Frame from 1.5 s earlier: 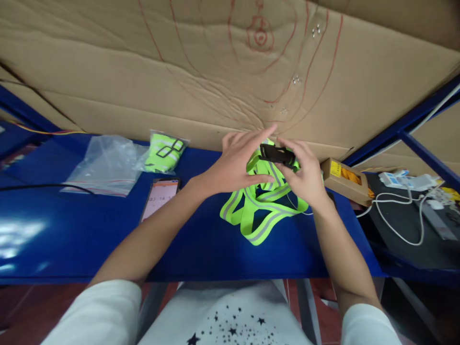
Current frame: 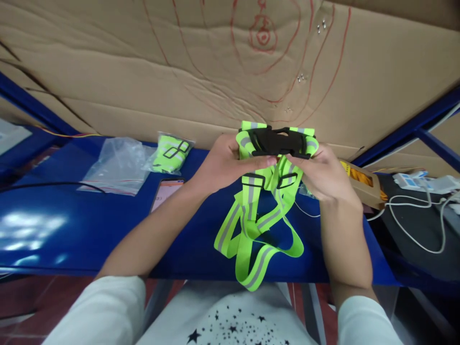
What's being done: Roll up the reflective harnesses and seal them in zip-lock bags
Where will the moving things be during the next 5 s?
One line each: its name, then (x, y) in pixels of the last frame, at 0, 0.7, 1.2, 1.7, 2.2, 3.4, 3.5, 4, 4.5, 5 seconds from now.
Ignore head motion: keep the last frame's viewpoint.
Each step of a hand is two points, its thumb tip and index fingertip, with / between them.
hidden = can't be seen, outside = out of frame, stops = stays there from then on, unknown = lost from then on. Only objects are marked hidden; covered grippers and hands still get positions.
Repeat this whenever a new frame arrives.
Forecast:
neon yellow reflective harness: (264, 196) (256, 195) (263, 193) (251, 188) (252, 195) (257, 215) (258, 221) (253, 231) (245, 227) (254, 225)
left hand: (280, 166)/(279, 149) (275, 166)/(270, 148) (287, 189)/(295, 166) (274, 146)/(284, 153) (282, 179)/(281, 167) (265, 176)/(273, 190) (265, 199)/(268, 200) (261, 216)/(269, 211) (257, 201)/(264, 203) (262, 215)/(265, 211)
right hand: (282, 155)/(279, 150) (265, 175)/(260, 144) (286, 153)/(287, 137) (287, 170)/(262, 155) (267, 158)/(262, 140) (270, 195)/(255, 176) (272, 192)/(263, 174) (265, 210)/(259, 199) (269, 218)/(247, 206) (257, 211)/(258, 197)

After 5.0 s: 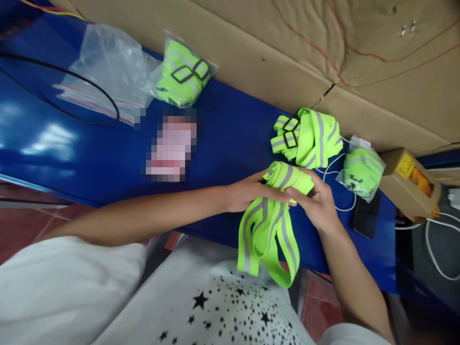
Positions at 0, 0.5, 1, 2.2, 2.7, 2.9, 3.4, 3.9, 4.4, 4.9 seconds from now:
neon yellow reflective harness: (277, 206) (280, 194) (282, 199) (278, 182) (283, 185) (287, 181) (275, 168) (284, 172) (284, 170) (292, 188)
left hand: (297, 202)/(297, 194) (300, 202)/(299, 178) (296, 213)/(298, 203) (299, 196)/(297, 179) (290, 209)/(287, 157) (287, 196)/(291, 177) (291, 172)/(293, 167) (293, 198)/(289, 162) (299, 187)/(287, 156) (290, 226)/(302, 174)
right hand: (284, 190)/(288, 172) (290, 191)/(303, 174) (289, 194)/(303, 176) (305, 194)/(288, 178) (285, 196)/(292, 165) (285, 190)/(298, 162) (282, 199)/(272, 186) (286, 186)/(298, 158) (300, 190)/(310, 152) (290, 209)/(299, 162)

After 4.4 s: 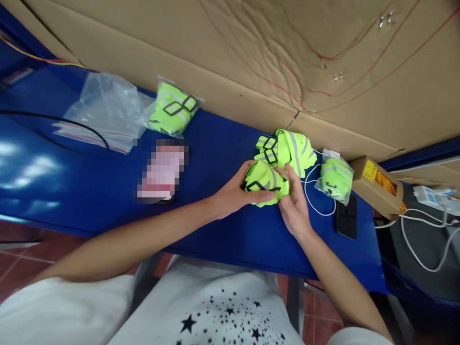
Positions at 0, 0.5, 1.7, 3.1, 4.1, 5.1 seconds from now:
neon yellow reflective harness: (264, 182) (273, 197) (293, 188) (294, 186) (265, 220) (255, 217)
clear zip-lock bag: hidden hidden hidden (114, 73) (235, 195) (239, 190)
left hand: (276, 196)/(266, 170) (274, 232)/(281, 185) unknown
right hand: (279, 198)/(285, 165) (272, 216)/(278, 174) (298, 187)/(296, 172) (298, 188)/(297, 172) (270, 234)/(263, 200) (251, 228)/(247, 204)

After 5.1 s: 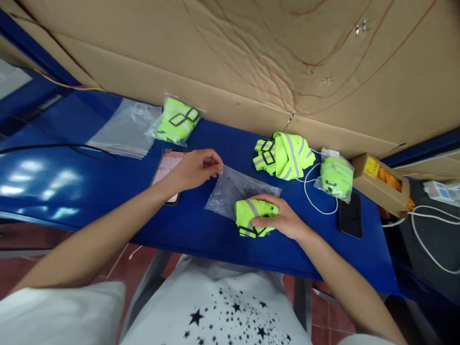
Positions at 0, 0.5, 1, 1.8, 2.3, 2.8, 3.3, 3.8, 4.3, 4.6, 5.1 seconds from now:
neon yellow reflective harness: (254, 217) (319, 178) (296, 187) (277, 205) (277, 212) (276, 202) (269, 216) (270, 213) (270, 198) (269, 199) (233, 232)
clear zip-lock bag: (239, 192) (252, 198) (237, 194) (226, 207) (225, 209) (230, 200) (228, 178) (222, 187) (231, 223) (232, 223) (238, 230)
left hand: (223, 165)/(219, 166) (266, 230)/(282, 186) (258, 213)/(266, 174) (263, 219)/(267, 177) (264, 234)/(281, 189) (272, 219)/(291, 185) (265, 209)/(291, 188) (265, 212)/(294, 196) (266, 222)/(276, 176) (271, 218)/(274, 170) (282, 219)/(302, 181)
right hand: (250, 227)/(247, 204) (333, 177)/(323, 164) (298, 183)/(297, 171) (269, 207)/(272, 193) (270, 213)/(271, 196) (268, 205)/(272, 190) (272, 217)/(264, 212) (261, 216)/(260, 201) (263, 210)/(269, 187) (272, 205)/(271, 188) (271, 217)/(268, 227)

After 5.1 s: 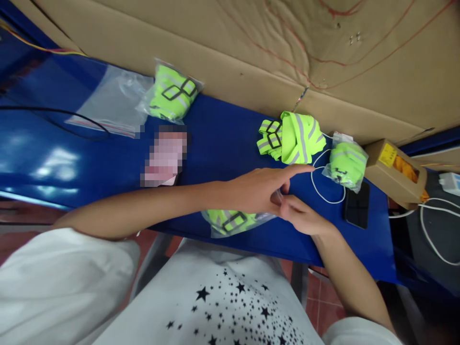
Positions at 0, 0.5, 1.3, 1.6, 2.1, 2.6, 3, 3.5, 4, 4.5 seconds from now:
neon yellow reflective harness: (234, 218) (226, 215) (233, 196) (233, 194) (234, 196) (238, 200) (241, 205) (242, 211) (242, 217) (242, 221)
clear zip-lock bag: (239, 217) (233, 212) (235, 192) (236, 189) (238, 191) (241, 196) (242, 201) (243, 207) (244, 213) (244, 216)
left hand: (287, 207)/(312, 168) (260, 201)/(266, 197) (248, 156)/(255, 164) (245, 150)/(253, 161) (246, 152)/(254, 161) (248, 158)/(258, 165) (252, 165)/(262, 170) (255, 174)/(268, 176) (261, 181)/(274, 184) (262, 187)/(271, 170)
right hand: (275, 205)/(270, 215) (268, 215)/(260, 207) (274, 184)/(274, 182) (275, 184)/(279, 190) (277, 185)/(284, 190) (274, 186)/(278, 191) (273, 190)/(276, 193) (270, 192)/(273, 195) (267, 195)/(272, 199) (262, 191)/(265, 195)

